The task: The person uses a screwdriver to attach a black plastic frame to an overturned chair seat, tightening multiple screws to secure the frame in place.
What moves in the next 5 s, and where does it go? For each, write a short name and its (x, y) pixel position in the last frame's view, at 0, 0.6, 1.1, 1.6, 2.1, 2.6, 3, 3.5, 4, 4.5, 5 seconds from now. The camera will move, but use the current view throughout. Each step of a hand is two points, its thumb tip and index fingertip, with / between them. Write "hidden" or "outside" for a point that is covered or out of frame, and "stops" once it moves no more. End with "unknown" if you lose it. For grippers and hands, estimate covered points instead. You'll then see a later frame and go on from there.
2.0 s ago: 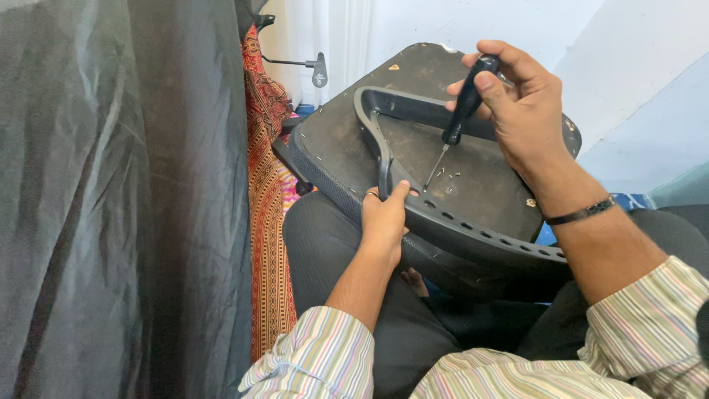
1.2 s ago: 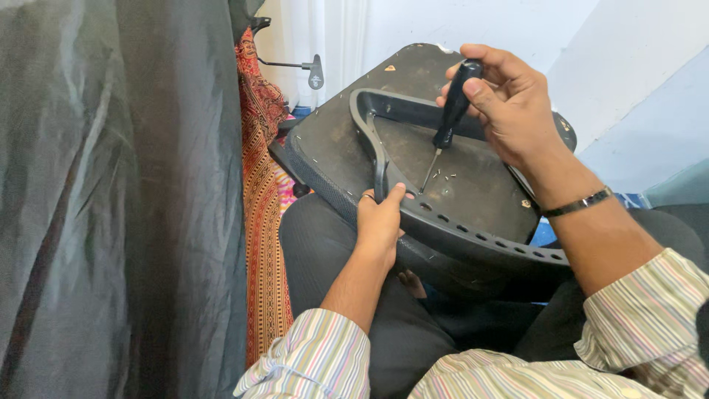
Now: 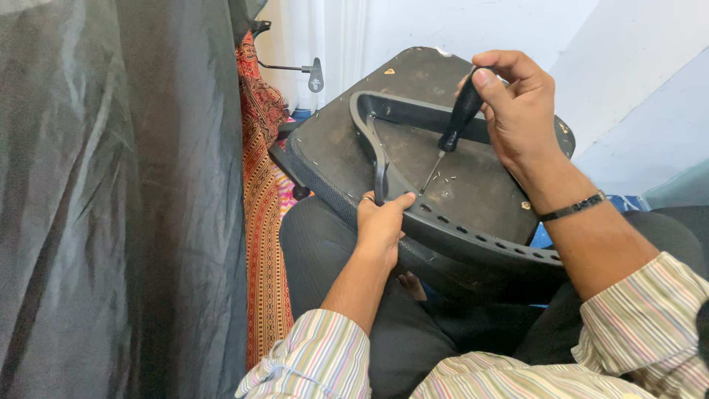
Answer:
black-handled screwdriver: (458, 123) (457, 119) (456, 116) (456, 117) (457, 119) (485, 107) (485, 133) (438, 177) (435, 176) (430, 180) (462, 158)
left hand: (411, 194)/(384, 190) (409, 193)/(391, 188) (408, 193)/(383, 189) (406, 192)/(385, 190) (405, 191)/(377, 185) (412, 196)/(355, 175) (411, 199)/(379, 183) (412, 200)/(379, 187) (414, 197)/(383, 186) (412, 194)/(380, 185) (411, 190)/(395, 186)
right hand: (486, 70)/(477, 61) (488, 74)/(484, 57) (482, 74)/(480, 53) (473, 80)/(474, 55) (477, 79)/(475, 53) (503, 78)/(514, 43) (467, 138)/(459, 133) (420, 195)/(426, 195) (423, 193)/(427, 193) (421, 190)/(423, 188) (450, 171)/(451, 167)

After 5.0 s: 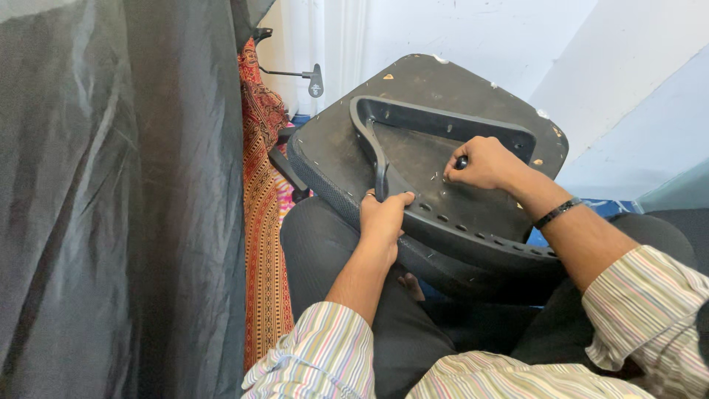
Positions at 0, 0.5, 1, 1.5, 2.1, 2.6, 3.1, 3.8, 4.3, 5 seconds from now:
black-handled screwdriver: (461, 163) (477, 142) (431, 180) (435, 192) (460, 122) (444, 123) (438, 123) (430, 125) (432, 128) (437, 123)
black plastic frame with holes: (441, 227) (441, 228) (470, 231) (463, 235) stops
left hand: (410, 194)/(395, 190) (393, 185)/(400, 189) (466, 228)/(451, 216) (403, 177)/(415, 186) (399, 177)/(409, 187) (400, 179)/(408, 189) (401, 181)/(409, 192) (399, 183)/(405, 190) (384, 174)/(405, 190) (388, 178)/(408, 189)
right hand: (449, 176)/(450, 172) (458, 152)/(459, 148) (406, 199)/(424, 198) (433, 227)/(417, 194) (463, 96)/(466, 64) (446, 101)/(449, 68) (433, 110)/(435, 70) (432, 121)/(435, 76) (442, 104)/(449, 80) (464, 86)/(457, 69)

